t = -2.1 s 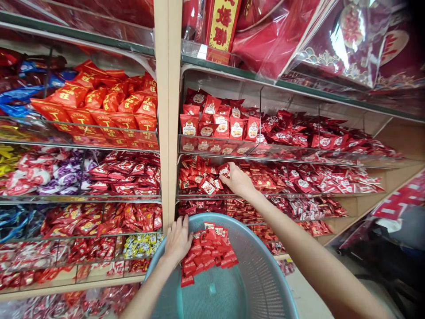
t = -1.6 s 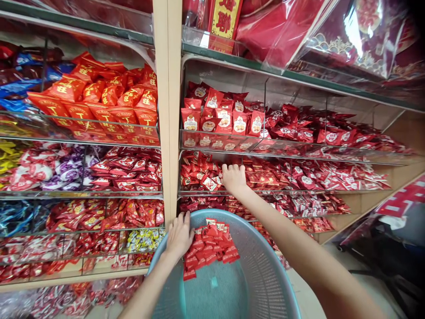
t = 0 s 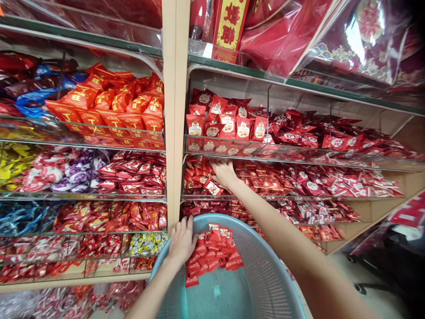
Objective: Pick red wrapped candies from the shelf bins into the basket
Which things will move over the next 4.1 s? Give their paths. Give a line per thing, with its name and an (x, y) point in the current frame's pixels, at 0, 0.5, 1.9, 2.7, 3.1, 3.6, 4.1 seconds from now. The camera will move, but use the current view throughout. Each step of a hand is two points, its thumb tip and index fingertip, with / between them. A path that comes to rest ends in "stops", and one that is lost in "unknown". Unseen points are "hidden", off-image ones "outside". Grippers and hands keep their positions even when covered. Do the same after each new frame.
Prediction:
slim red wrapped candy: hidden hidden hidden hidden (218, 214) (228, 232) (225, 232)
right hand: (212, 174)/(211, 163) (210, 173)/(208, 159) (214, 199)/(207, 197) (215, 164)/(211, 163) (229, 225)/(222, 217) (237, 241)/(230, 239) (238, 244)/(225, 238)

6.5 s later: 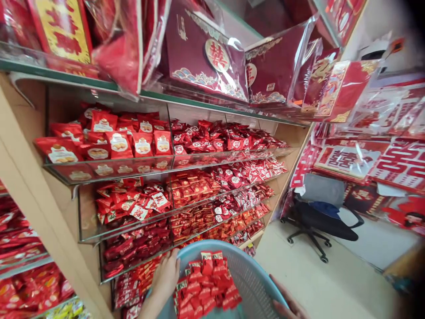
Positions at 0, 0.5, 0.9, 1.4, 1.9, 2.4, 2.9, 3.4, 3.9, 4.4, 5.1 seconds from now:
light blue plastic basket: (220, 285) (244, 274) (243, 261) (247, 263) (228, 270) (224, 246) (223, 239) (222, 239) (223, 239) (227, 242) (231, 270)
slim red wrapped candy: (218, 262) (232, 243) (226, 236) hidden hidden hidden hidden hidden hidden hidden hidden
red candy packet with round white logo: hidden hidden hidden hidden hidden hidden (223, 145) (217, 145) (220, 142) (237, 147) (226, 249)
left hand: (177, 258)/(179, 251) (197, 255)/(192, 249) (193, 256)/(188, 251) (198, 298)/(197, 290) unknown
right hand: (276, 297)/(267, 276) (280, 252)/(269, 240) (265, 232)/(254, 223) (243, 224)/(237, 225) (217, 223)/(216, 226) (214, 225)/(212, 225) (234, 163)/(228, 160) (218, 143)/(213, 143) (222, 140)/(216, 138) (235, 150)/(231, 147) (225, 255)/(227, 254)

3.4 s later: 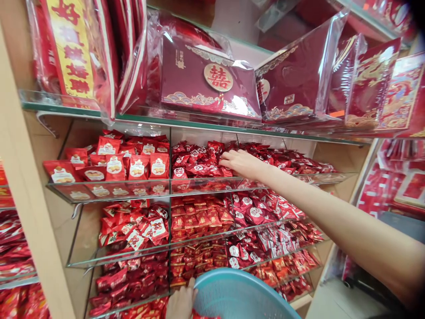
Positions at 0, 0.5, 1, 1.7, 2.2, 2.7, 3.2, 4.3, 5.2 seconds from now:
light blue plastic basket: (236, 299) (237, 300) (243, 306) outside outside (233, 317) (244, 309) (245, 308) outside
red candy packet with round white logo: (226, 167) (229, 165) (244, 172) outside outside stops
red candy packet with round white logo: hidden hidden hidden hidden hidden hidden (208, 165) (224, 178) outside
right hand: (227, 165)/(222, 165) (232, 162)/(225, 160) (241, 177)/(238, 172) outside outside (227, 300)/(238, 303) (200, 168)/(207, 159) (227, 181)/(220, 173) (240, 315)/(249, 316)

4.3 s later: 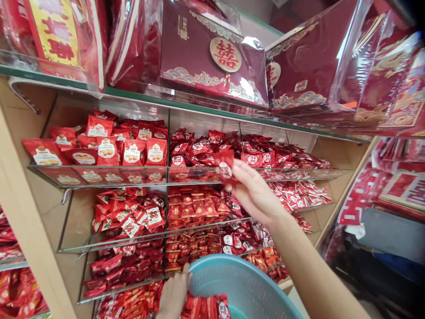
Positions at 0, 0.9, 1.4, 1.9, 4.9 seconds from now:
light blue plastic basket: (236, 291) outside outside (232, 303) outside
red candy packet with round white logo: (225, 167) (238, 302) (236, 308) (234, 315) outside
right hand: (229, 170)/(222, 162) (231, 296)/(239, 298) unknown

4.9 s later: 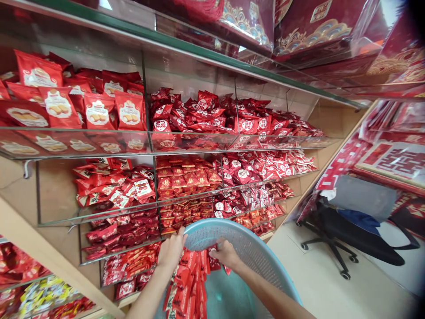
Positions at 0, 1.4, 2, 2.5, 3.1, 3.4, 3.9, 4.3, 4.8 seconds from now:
light blue plastic basket: (227, 276) (227, 268) (231, 255) (229, 251) (229, 250) (233, 262) (232, 277) (231, 278) (231, 255)
red candy packet with round white logo: hidden hidden (198, 125) (198, 125) (201, 124) (204, 129) (230, 245) (224, 250) (223, 251)

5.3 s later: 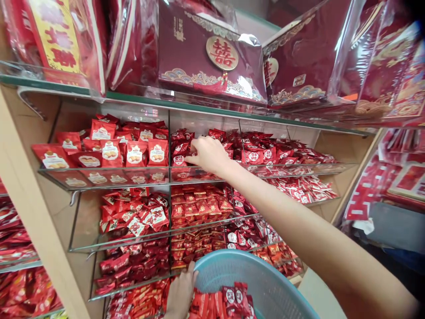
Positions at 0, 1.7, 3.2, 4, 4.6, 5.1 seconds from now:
light blue plastic basket: (246, 289) outside (245, 284) (244, 280) (245, 285) outside
red candy packet with round white logo: (193, 152) (232, 292) (228, 290) stops
red candy packet with round white logo: hidden (218, 138) (218, 138) (219, 144) (223, 151) (240, 268)
right hand: (188, 157)/(195, 153) (231, 279)/(232, 283) (216, 158)/(212, 155) (219, 137)/(220, 139) (231, 143)/(232, 145) (236, 255)/(239, 261)

